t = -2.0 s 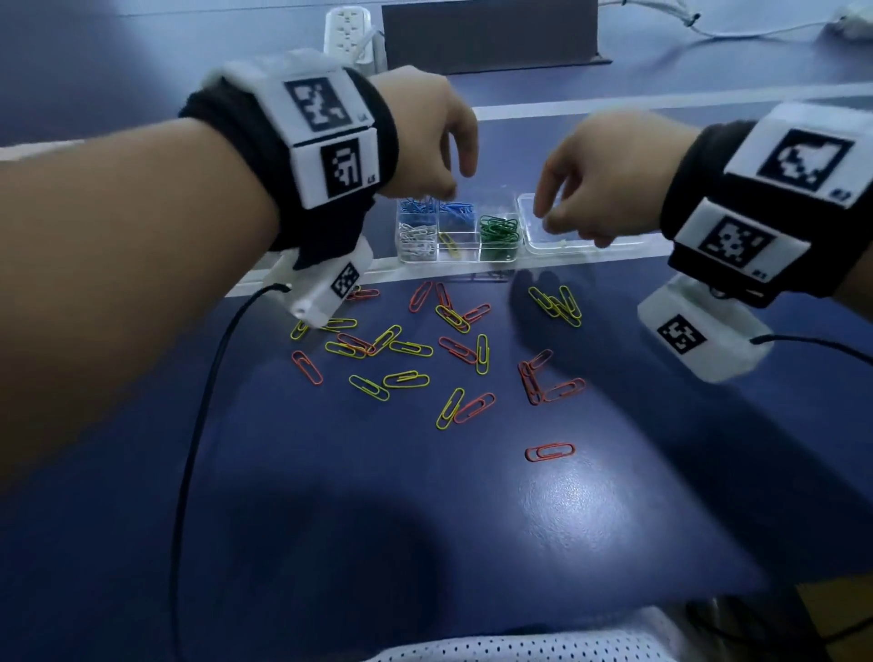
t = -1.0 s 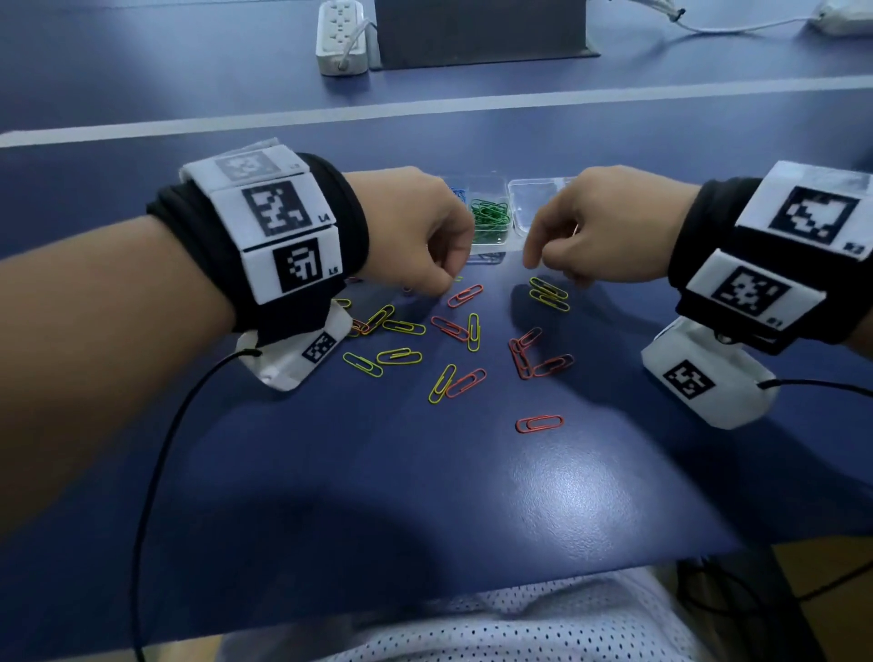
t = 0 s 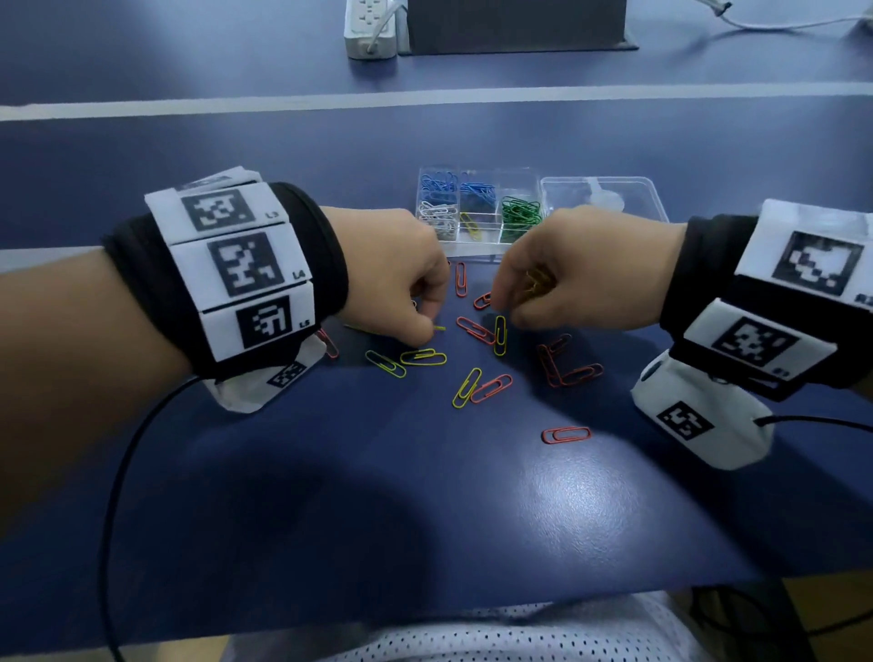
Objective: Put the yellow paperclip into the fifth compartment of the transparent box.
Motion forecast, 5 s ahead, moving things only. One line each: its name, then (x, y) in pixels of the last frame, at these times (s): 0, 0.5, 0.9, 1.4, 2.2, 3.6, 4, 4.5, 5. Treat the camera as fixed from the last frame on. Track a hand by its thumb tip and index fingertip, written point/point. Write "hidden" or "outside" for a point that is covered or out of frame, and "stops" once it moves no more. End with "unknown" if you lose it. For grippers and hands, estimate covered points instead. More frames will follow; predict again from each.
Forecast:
left hand: (432, 325)/(421, 323) (471, 211)/(473, 217) (495, 199)/(515, 191) (446, 204)/(429, 208) (356, 263)/(354, 258) (360, 280)/(365, 270) (344, 277)/(348, 272) (312, 276)/(302, 287) (318, 290)/(303, 298)
right hand: (505, 315)/(485, 309) (500, 341)/(493, 336) (517, 331)/(511, 329) (487, 204)/(494, 203) (435, 223)/(433, 231) (392, 273)/(382, 265) (388, 302)/(374, 317) (382, 288)/(373, 295) (358, 294)/(357, 305)

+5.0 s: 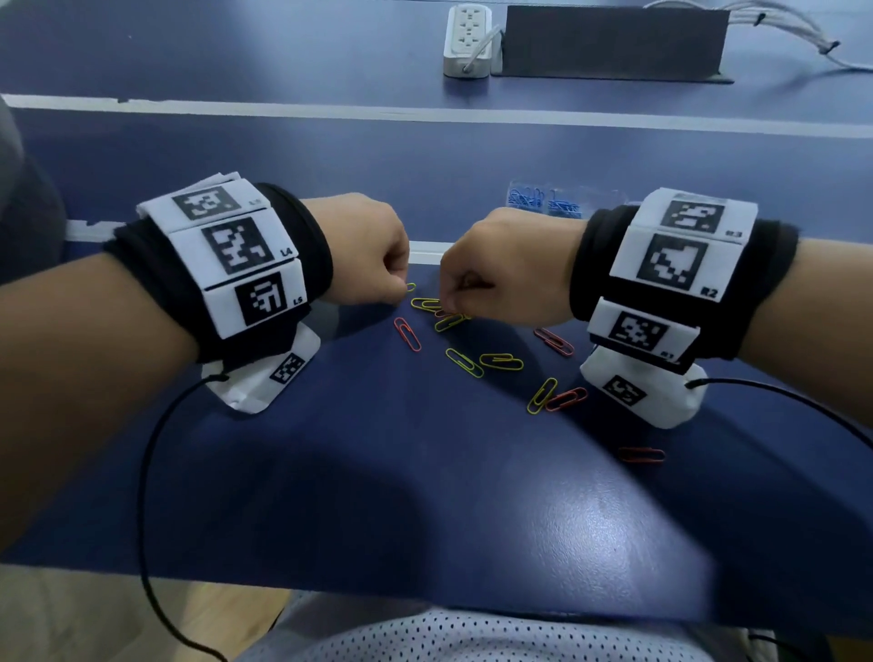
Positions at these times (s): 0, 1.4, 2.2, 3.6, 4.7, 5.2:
red paperclip: hidden (536, 292) (536, 282) hidden (509, 314) (509, 314)
yellow paperclip: (450, 321) (518, 286) (528, 274) hidden hidden hidden
left hand: (406, 286)/(393, 291) (453, 287)/(431, 290) (530, 282)/(509, 291) (527, 276)/(526, 284) (566, 203)/(589, 206) (565, 197)/(609, 151)
right hand: (447, 293)/(441, 304) (498, 263)/(517, 284) (523, 242)/(536, 263) (540, 199)/(546, 225) (592, 187)/(563, 184) (610, 165)/(590, 139)

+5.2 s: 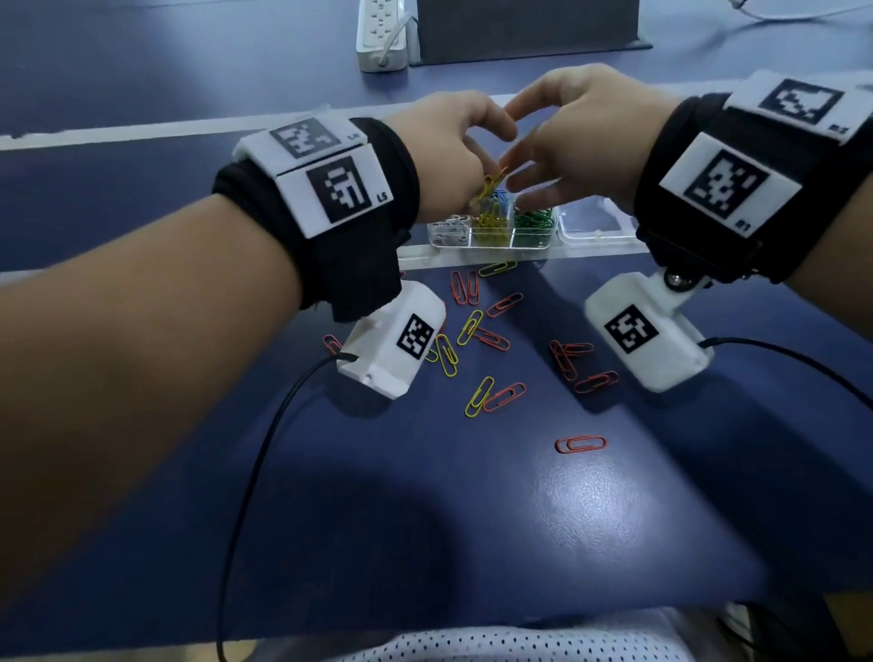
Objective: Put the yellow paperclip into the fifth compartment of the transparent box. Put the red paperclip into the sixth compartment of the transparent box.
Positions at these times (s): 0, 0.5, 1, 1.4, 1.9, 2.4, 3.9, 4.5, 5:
yellow paperclip: (479, 396) (479, 396) (479, 396) (479, 396) (479, 396) (479, 396) (479, 396) (479, 396) (486, 377)
left hand: (479, 190)/(519, 137) (472, 217)/(496, 207) (440, 351)/(454, 318) (447, 370)/(450, 346) (407, 320)/(425, 328) (425, 353)/(427, 334) (478, 202)/(507, 194) (488, 209)/(530, 179) (369, 254)/(393, 243)
right hand: (520, 152)/(500, 125) (516, 197)/(486, 215) (493, 275)/(501, 275) (479, 297)/(483, 289) (450, 337)/(449, 337) (467, 327)/(446, 337) (475, 395)/(475, 406) (484, 347)/(470, 364) (496, 364)/(511, 369)

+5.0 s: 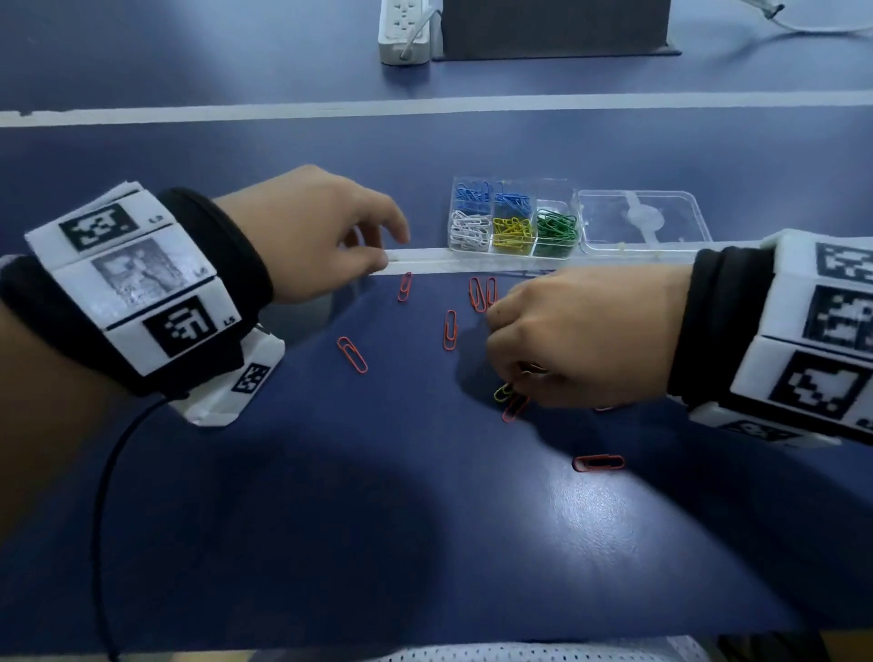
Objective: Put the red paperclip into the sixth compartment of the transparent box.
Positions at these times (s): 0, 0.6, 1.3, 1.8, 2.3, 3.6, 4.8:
red paperclip: (476, 295) (476, 295) (476, 295) (476, 295) (476, 295) (500, 317) hidden
red paperclip: (450, 329) (450, 329) (450, 329) (450, 329) (450, 329) (464, 331) (507, 314)
left hand: (389, 256)/(413, 246) (396, 291)/(421, 279) (369, 310)/(406, 313) (368, 362)/(374, 348) (360, 356)/(353, 365) (456, 302)/(485, 306) (546, 194)/(552, 185)
right hand: (516, 378)/(529, 382) (481, 367)/(484, 365) (499, 193)/(497, 201) (523, 183)/(497, 206) (515, 307)/(483, 311) (523, 291)/(490, 303) (586, 302)/(593, 294)

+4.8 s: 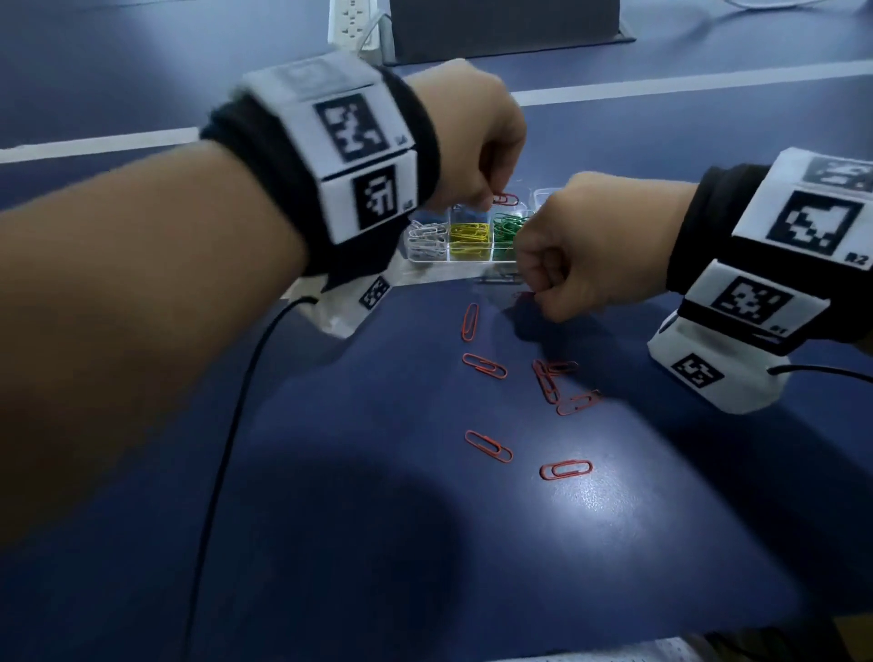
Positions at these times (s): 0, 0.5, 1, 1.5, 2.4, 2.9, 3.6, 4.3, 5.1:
red paperclip: (488, 446) (488, 446) (488, 446) (488, 446) (488, 446) (488, 446) (488, 446) (511, 410) hidden
left hand: (496, 198)/(501, 189) (530, 198)/(543, 182) (486, 216)/(488, 207) (471, 320)/(507, 304) (476, 317)/(521, 332) (489, 364)/(506, 365) (507, 392)/(515, 423) (511, 400)/(529, 414) (520, 162)/(547, 175)
right hand: (545, 306)/(550, 297) (561, 186)/(556, 195) (508, 162)/(504, 173) (524, 332)/(494, 330) (578, 361)/(540, 361) (604, 372)/(584, 384) (582, 400)/(550, 401) (568, 458)/(539, 466) (589, 308)/(543, 319)

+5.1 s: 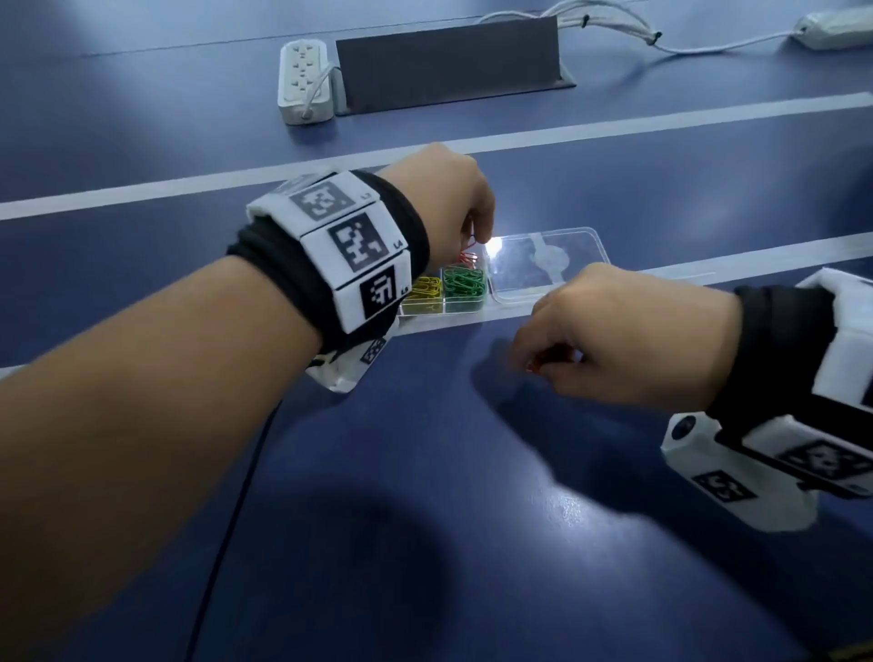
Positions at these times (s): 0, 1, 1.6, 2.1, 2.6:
clear plastic lid: (548, 262) (548, 262) (548, 262) (548, 263) (507, 201)
left hand: (464, 220)/(493, 228) (390, 326)/(378, 220) (391, 328)/(376, 240) (377, 334)/(369, 236) (378, 329)/(365, 246)
right hand: (535, 364)/(493, 375) (439, 219)/(415, 225) (418, 214)/(412, 222) (541, 296)/(516, 233) (521, 263)/(496, 188)

